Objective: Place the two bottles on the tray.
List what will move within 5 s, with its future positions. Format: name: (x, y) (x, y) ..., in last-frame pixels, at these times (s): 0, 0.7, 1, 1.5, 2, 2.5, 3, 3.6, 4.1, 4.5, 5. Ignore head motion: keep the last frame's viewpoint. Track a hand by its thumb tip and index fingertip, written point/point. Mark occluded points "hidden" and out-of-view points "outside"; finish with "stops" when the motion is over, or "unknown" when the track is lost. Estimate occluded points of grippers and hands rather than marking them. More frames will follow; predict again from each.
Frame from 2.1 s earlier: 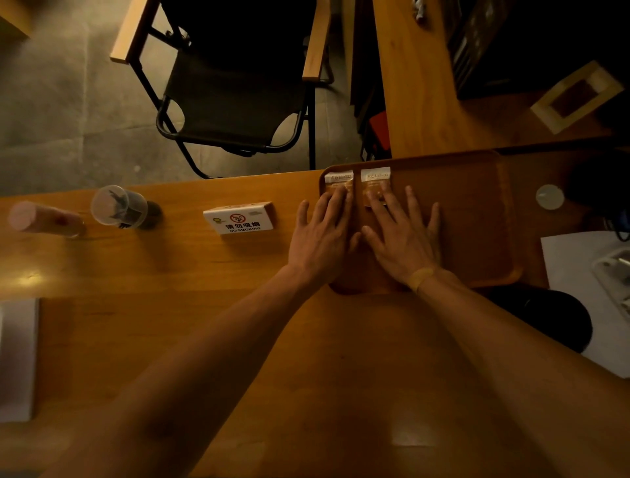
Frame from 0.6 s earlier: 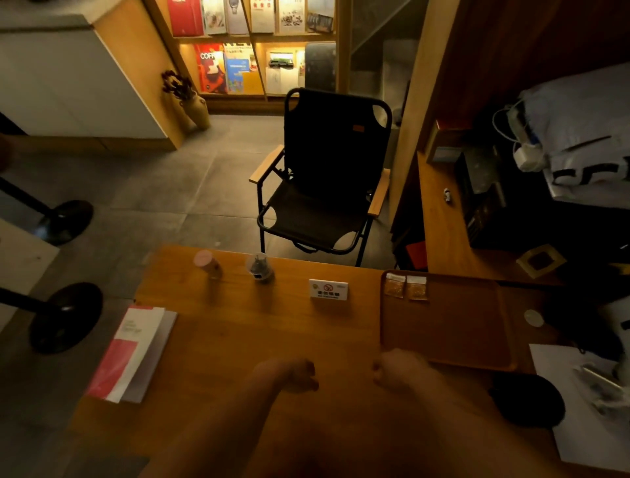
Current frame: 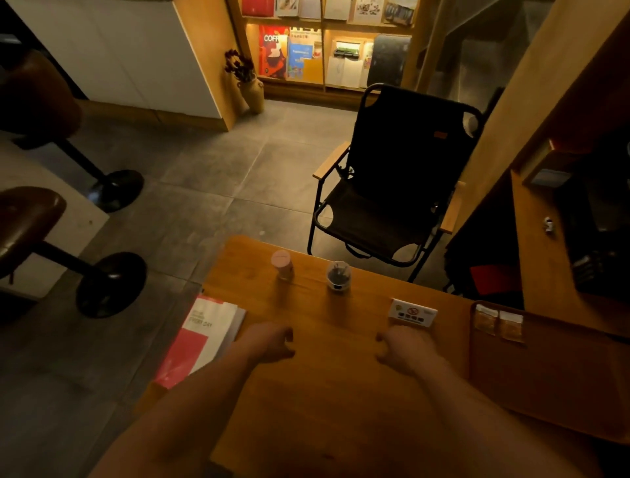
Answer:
pink-lidded toothpick bottle: (282, 264) (284, 264) (285, 265) (285, 265) (288, 279) (326, 303) (462, 348) (547, 366) (545, 344) (544, 332) (545, 329)
clear plastic bottle with dark contents: (339, 277) (339, 277) (339, 279) (339, 279) (339, 287) (389, 316) (541, 376) outside (615, 372) (603, 358) (591, 346)
left hand: (295, 349)/(293, 336) (284, 277)/(282, 247) (285, 275)/(283, 250) (288, 272)/(283, 254) (293, 290)/(281, 268) (341, 322)/(327, 293) (480, 371)/(469, 336) (566, 392)/(563, 355) (564, 366)/(553, 332) (557, 350)/(548, 321) (557, 345)/(547, 318)
right hand: (375, 353)/(376, 336) (336, 300)/(344, 255) (335, 297)/(341, 260) (327, 292)/(343, 265) (324, 303)/(342, 276) (373, 336)/(396, 302) (516, 396)/(545, 357) outside (600, 388)/(621, 359) (588, 373)/(611, 347) (580, 361)/(596, 333)

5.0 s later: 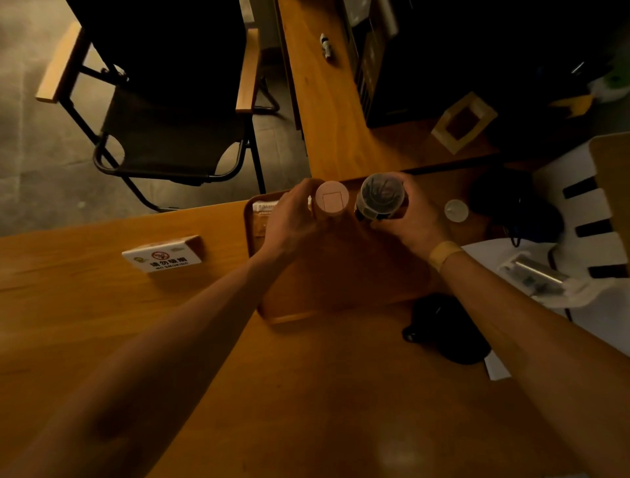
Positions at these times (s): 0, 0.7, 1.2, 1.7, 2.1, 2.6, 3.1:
pink-lidded toothpick bottle: (331, 200) (334, 198) (339, 196) (341, 194) (345, 194) (352, 192) (353, 190)
clear plastic bottle with dark contents: (380, 198) (379, 194) (383, 191) (383, 190) (385, 188) (401, 184) (399, 183)
left hand: (338, 217)/(324, 187) (337, 217)/(320, 182) (338, 211)/(326, 184) (348, 213)/(332, 166) (342, 204)/(342, 185) (351, 198)/(350, 180) (351, 197)/(352, 173)
right hand: (368, 224)/(381, 180) (365, 219)/(390, 168) (369, 214)/(390, 169) (372, 214)/(389, 160) (391, 209)/(393, 172) (405, 205)/(410, 170) (400, 203)/(407, 169)

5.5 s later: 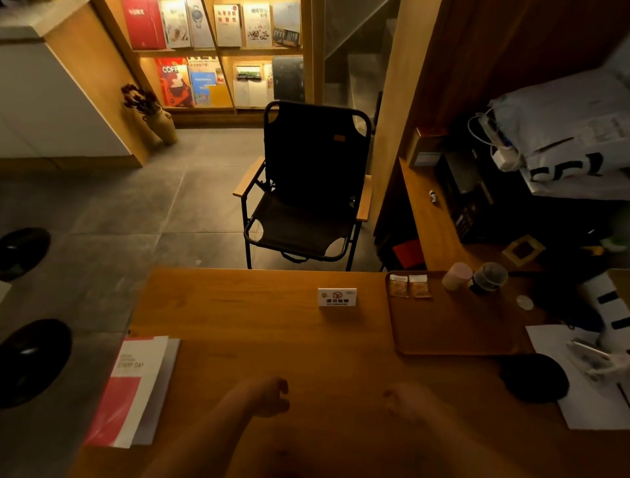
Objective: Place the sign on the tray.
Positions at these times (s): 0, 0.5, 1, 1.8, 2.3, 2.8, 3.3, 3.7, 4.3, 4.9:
white no-smoking sign: (338, 297) (338, 297) (338, 297) (338, 296) (338, 297) (356, 306) (389, 311) (414, 317) (419, 322) (421, 320)

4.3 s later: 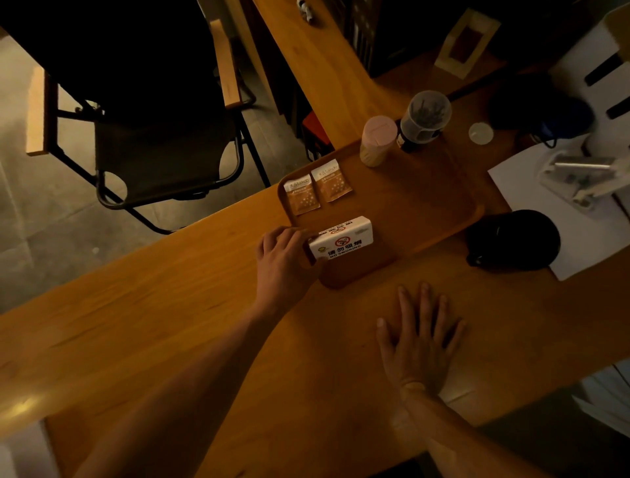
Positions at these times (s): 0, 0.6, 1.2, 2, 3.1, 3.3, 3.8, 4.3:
white no-smoking sign: (342, 239) (342, 240) (339, 234) (338, 231) (334, 233) stops
left hand: (324, 262)/(311, 232) (325, 262)/(315, 227) (318, 246)/(313, 229) (326, 237)/(321, 221) (322, 250)/(317, 225) (321, 249)/(316, 223) (319, 241)/(313, 218) (319, 240)/(314, 216)

